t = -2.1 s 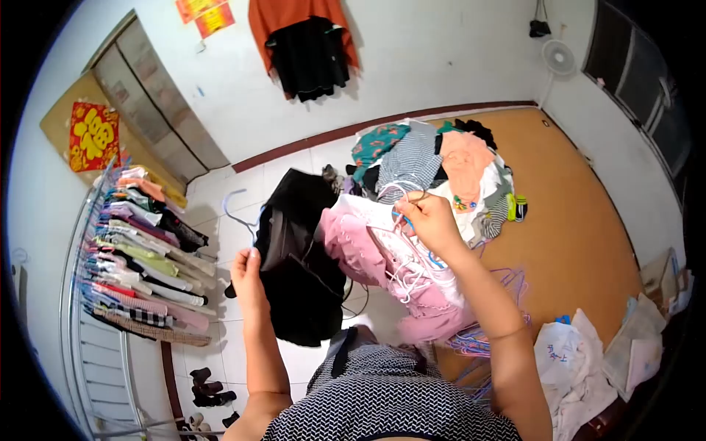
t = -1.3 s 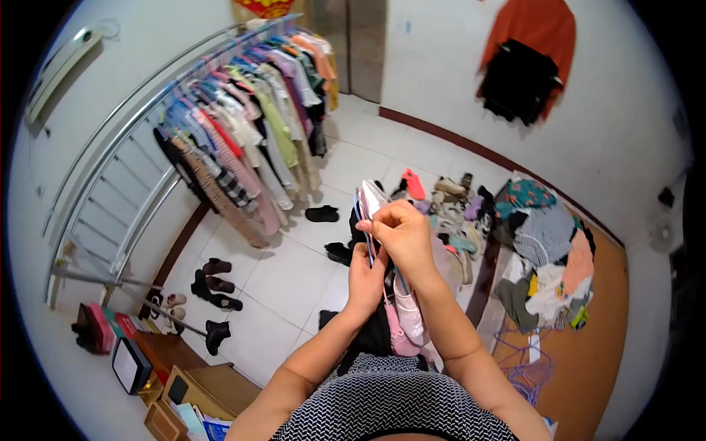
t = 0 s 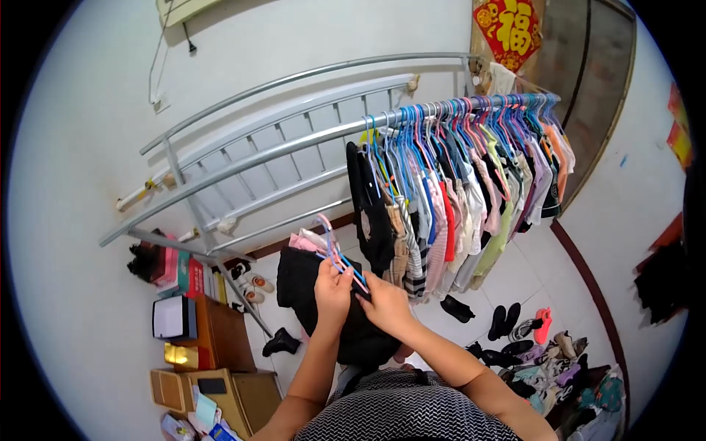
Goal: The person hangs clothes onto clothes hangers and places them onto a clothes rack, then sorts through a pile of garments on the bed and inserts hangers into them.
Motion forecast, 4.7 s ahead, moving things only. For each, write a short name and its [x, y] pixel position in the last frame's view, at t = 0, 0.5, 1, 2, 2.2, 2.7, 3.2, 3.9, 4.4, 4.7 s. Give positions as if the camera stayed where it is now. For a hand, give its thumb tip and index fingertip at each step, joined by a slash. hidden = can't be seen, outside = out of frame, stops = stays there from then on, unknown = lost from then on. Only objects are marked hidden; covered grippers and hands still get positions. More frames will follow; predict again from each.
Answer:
black garment on a blue hanger: [325, 306] [357, 245] [364, 247] [363, 226] [363, 226] [363, 226] hidden hidden hidden hidden
bunch of pink clothes on hangers: [309, 243] [354, 252] [337, 205] [401, 212] [401, 212] [401, 212] hidden hidden hidden hidden
left hand: [350, 270]/[344, 257] [358, 166]/[359, 160] [345, 169]/[345, 163] [395, 181]/[369, 155] [433, 261]/[427, 222] [521, 417]/[542, 393] outside unknown
right hand: [359, 299]/[365, 272] [350, 195]/[369, 179] [358, 180]/[365, 188] [420, 267]/[427, 257] [441, 315]/[447, 309] outside outside unknown

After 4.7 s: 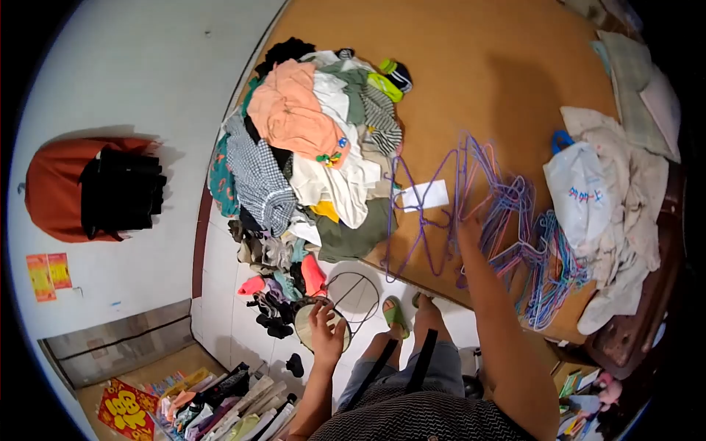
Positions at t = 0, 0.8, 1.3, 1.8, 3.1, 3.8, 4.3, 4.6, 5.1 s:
peach top: [296, 112] [296, 112] [290, 105] [281, 105] [294, 130] [300, 150] [364, 106] [397, 111] [389, 221]
lavender hanger: [463, 193] [404, 186] [368, 174] [355, 209] [358, 199] [353, 195] [367, 168] [442, 113] [457, 170]
left hand: [341, 321]/[332, 305] [279, 206]/[274, 196] [270, 122]/[257, 117] [236, 113]/[236, 116] [233, 167]/[239, 155] [232, 177]/[233, 162] [293, 208]/[283, 197] [328, 242]/[318, 220] [278, 196]/[271, 189]
right hand: [460, 218]/[467, 211] [408, 215]/[424, 200] [358, 229]/[369, 225] [361, 233]/[367, 227] [343, 197]/[345, 176] [315, 185]/[314, 169] [381, 67]/[386, 113] [369, 114]/[363, 142] [438, 200]/[431, 192]

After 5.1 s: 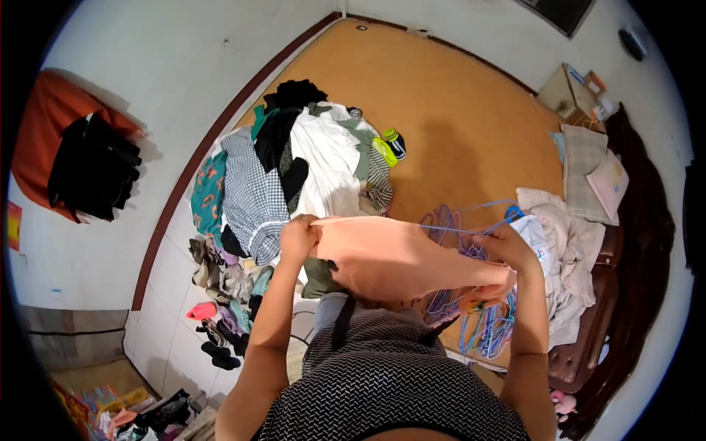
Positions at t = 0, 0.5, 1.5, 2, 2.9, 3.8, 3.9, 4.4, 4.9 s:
peach top: [403, 259] [441, 149] [414, 151] stops
lavender hanger: [474, 226] [480, 108] [398, 200] [398, 200] hidden hidden hidden hidden hidden
black-and-white checked pants: [252, 196] [256, 201] [230, 215] [308, 247] [404, 266] [362, 239] [364, 242] [472, 196] [500, 224]
purple hanger: hidden hidden [456, 262] [488, 244] [473, 242] [482, 299] [460, 307] [510, 339] [562, 315]
left hand: [322, 224]/[316, 217] [278, 245]/[277, 240] [274, 228]/[265, 221] [373, 253]/[365, 235] [434, 268]/[429, 255] [395, 188]/[374, 196] [401, 194]/[377, 200] [421, 285]/[435, 260] [408, 270]/[416, 247]
right hand: [474, 239]/[466, 236] [479, 109]/[481, 105] [442, 271]/[448, 268] [476, 257]/[478, 258] [468, 273]/[477, 259] [488, 321]/[493, 303] [463, 326]/[463, 308] [508, 294]/[504, 284] [550, 274]/[551, 268]

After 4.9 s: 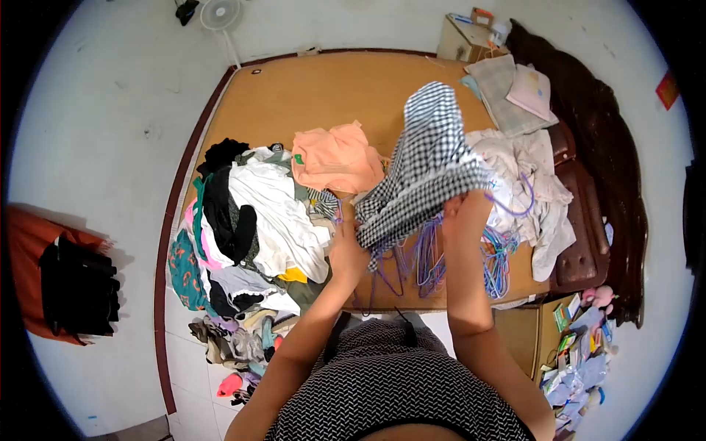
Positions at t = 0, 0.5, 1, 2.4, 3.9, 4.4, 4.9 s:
black-and-white checked pants: [425, 171] [406, 215] [388, 222] [334, 171] [331, 160] stops
purple hanger: [502, 202] [450, 186] [514, 161] [322, 209] [309, 207] stops
black lace dress: [226, 215] [226, 215] [226, 215] [230, 219] [237, 202] [268, 212] [279, 219]
left hand: [358, 245]/[353, 222] [367, 243]/[353, 221] [298, 196]/[299, 203] [223, 250]/[225, 249] [272, 251]/[274, 248] [276, 246]/[272, 238] [284, 257]/[289, 252]
right hand: [472, 177]/[470, 173] [420, 192]/[412, 191] [484, 167]/[472, 170] [309, 206]/[313, 204] [265, 242]/[271, 247] [320, 264]/[325, 273] [343, 256]/[346, 269]

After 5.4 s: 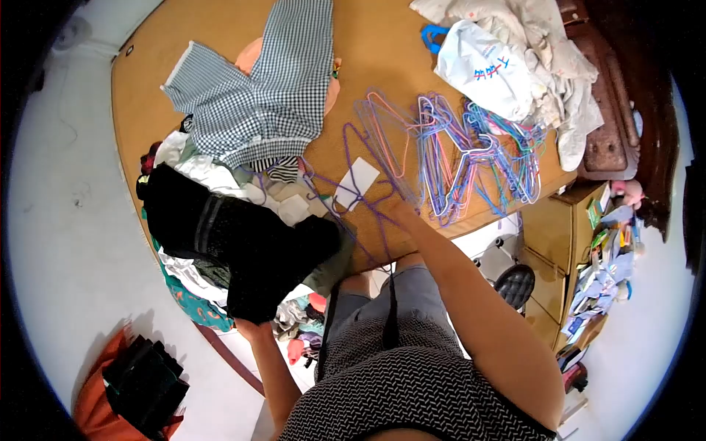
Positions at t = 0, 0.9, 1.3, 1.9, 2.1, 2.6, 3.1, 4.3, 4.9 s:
peach top: [252, 55] [252, 55] [252, 55] [252, 55] [252, 55] [252, 55] [252, 55] [252, 55] [263, 96]
purple hanger: [263, 182] [263, 182] [263, 182] [263, 182] [263, 182] [263, 182] [263, 182] [263, 182] [280, 174]
black lace dress: [237, 243] [213, 251] [183, 326] [197, 358] [244, 357] [323, 414] [362, 423] [103, 45] [241, 89]
purple hanger: [375, 182] [330, 249] [312, 289] [265, 301] [314, 272] [509, 385] [438, 354] hidden [273, 141]
left hand: [236, 299]/[241, 282] [229, 288]/[225, 286] [269, 325]/[261, 321] [321, 357]/[301, 351] [316, 385]/[300, 389] [249, 376]/[237, 375] [270, 390]/[233, 392] [265, 232]/[254, 223] [278, 206]/[271, 195]
right hand: [390, 202]/[393, 206] [380, 272]/[369, 256] [317, 335]/[304, 318] [210, 415]/[252, 410] [301, 337]/[317, 334] outside/[465, 437] [473, 425]/[451, 414] unknown

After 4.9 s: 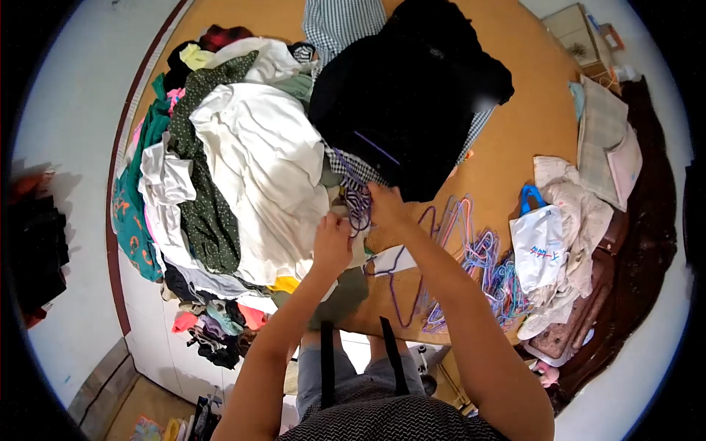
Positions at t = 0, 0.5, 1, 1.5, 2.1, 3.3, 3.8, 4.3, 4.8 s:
peach top: [393, 114] [365, 153] [278, 331] [309, 430] outside outside outside outside outside
lavender hanger: hidden [453, 203] outside hidden hidden hidden hidden outside outside
black-and-white checked pants: [347, 28] [358, 62] [350, 226] outside outside outside outside outside outside
purple hanger: [359, 204] [458, 206] [421, 418] outside outside outside outside outside outside
black lace dress: [408, 99] [443, 99] [510, 412] outside outside outside outside outside outside
purple hanger: [373, 165] [449, 182] outside outside outside outside outside outside outside
left hand: [343, 240]/[345, 224] [379, 230]/[375, 225] outside unknown
right hand: [375, 204]/[369, 189] [459, 202]/[462, 197] [453, 420]/[455, 416] outside outside outside outside outside outside

